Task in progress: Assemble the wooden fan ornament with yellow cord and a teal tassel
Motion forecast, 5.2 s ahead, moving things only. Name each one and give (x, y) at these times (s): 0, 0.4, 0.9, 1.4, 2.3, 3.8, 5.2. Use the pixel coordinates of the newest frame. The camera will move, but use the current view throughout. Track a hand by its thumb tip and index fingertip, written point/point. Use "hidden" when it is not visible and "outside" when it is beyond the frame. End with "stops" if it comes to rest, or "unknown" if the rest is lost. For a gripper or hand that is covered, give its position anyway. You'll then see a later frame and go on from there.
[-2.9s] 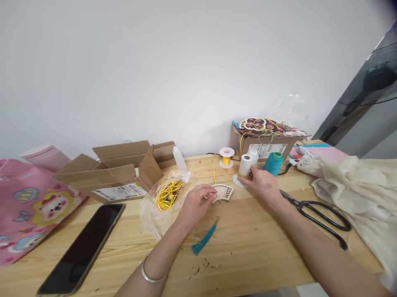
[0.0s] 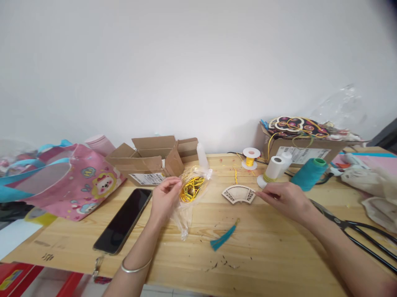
thin gold thread: (253, 193) (194, 181) (190, 179) (226, 173) (250, 190) (240, 191) (243, 191)
left hand: (181, 184)/(182, 183) (186, 184)/(186, 182) (192, 187)/(195, 185) (200, 179)/(204, 171) (246, 197)/(248, 198) (237, 188)/(231, 176) (219, 176)/(216, 169)
right hand: (258, 191)/(268, 201) (202, 187)/(199, 182) (188, 172)/(187, 175) (237, 174)/(240, 179) (253, 186)/(251, 192) (244, 190)/(241, 197) (247, 190)/(243, 197)

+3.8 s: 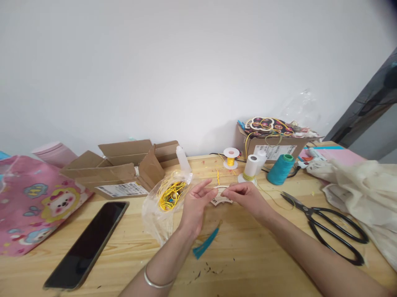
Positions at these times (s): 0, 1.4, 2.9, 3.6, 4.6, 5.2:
thin gold thread: (220, 193) (223, 193) (230, 191) (223, 194) (224, 191) (221, 194)
left hand: (216, 191)/(211, 178) (198, 180)/(195, 173) (241, 228)/(240, 216) (221, 194)/(224, 199) (223, 195)/(221, 183) (220, 194)/(217, 197)
right hand: (223, 192)/(221, 199) (227, 192)/(224, 199) (230, 188)/(226, 196) (225, 196)/(222, 206) (225, 189)/(223, 196) (221, 195)/(217, 199)

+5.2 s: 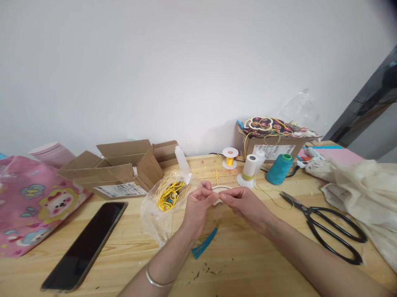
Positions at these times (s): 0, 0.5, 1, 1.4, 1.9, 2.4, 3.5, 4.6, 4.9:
left hand: (218, 194)/(215, 197) (218, 192)/(218, 199) (219, 190)/(219, 198) (217, 194)/(216, 189) (225, 202)/(226, 190) (219, 194)/(225, 200) (218, 191)/(222, 198) (217, 191)/(220, 201) (217, 190)/(219, 204)
right hand: (220, 195)/(215, 199) (221, 195)/(218, 194) (222, 194)/(218, 194) (223, 192)/(221, 193) (225, 191)/(222, 190) (221, 196)/(219, 194) (222, 191)/(225, 202) (222, 195)/(221, 199) (221, 196)/(218, 197)

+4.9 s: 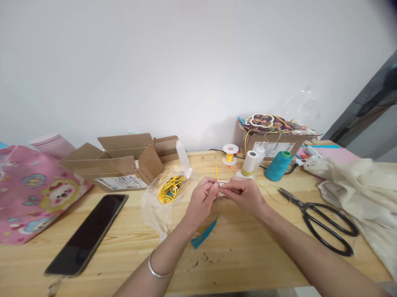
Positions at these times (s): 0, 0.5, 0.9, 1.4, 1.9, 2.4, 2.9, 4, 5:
thin gold thread: (219, 187) (221, 187) (220, 188) (221, 187) (224, 190) (224, 190) (226, 193) (225, 193) (227, 187)
left hand: (217, 184)/(219, 198) (218, 186)/(223, 195) (217, 185)/(221, 193) (219, 185)/(222, 195) (218, 202)/(217, 184) (215, 194)/(213, 173) (217, 193)/(215, 170) (218, 194)/(216, 171) (215, 193)/(214, 175)
right hand: (221, 190)/(218, 191) (223, 189)/(219, 188) (222, 188)/(218, 190) (223, 188)/(219, 188) (226, 190)/(223, 192) (227, 190)/(225, 192) (229, 193)/(227, 196) (227, 193)/(226, 196) (225, 188)/(226, 193)

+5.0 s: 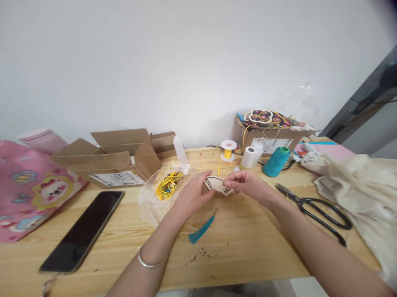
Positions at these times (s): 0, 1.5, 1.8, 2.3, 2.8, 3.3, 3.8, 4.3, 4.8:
left hand: (213, 189)/(212, 171) (216, 182)/(219, 181) (219, 184)/(220, 181) (218, 183)/(218, 185) stops
right hand: (223, 184)/(224, 189) (221, 182)/(221, 191) (221, 183)/(221, 190) (219, 187)/(216, 193) (221, 182)/(219, 186) stops

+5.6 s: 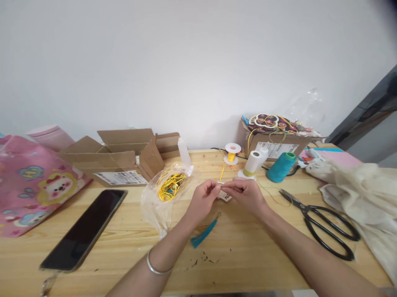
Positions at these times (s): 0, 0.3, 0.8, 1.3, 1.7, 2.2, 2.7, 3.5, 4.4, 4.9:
thin gold thread: (221, 187) (220, 187) (221, 187) (223, 190) (223, 194) stops
left hand: (221, 186)/(222, 192) (219, 185)/(221, 193) (219, 184)/(219, 195) (217, 198)/(217, 180) (214, 195)/(218, 180) (215, 196)/(220, 179) stops
right hand: (223, 188)/(219, 188) (222, 189)/(219, 190) (223, 188)/(220, 189) (225, 190)/(222, 192) (226, 194)/(223, 197) (227, 196)/(223, 198) (227, 196)/(223, 199) (226, 196)/(223, 198) (226, 196)/(222, 195) (228, 196)/(224, 198)

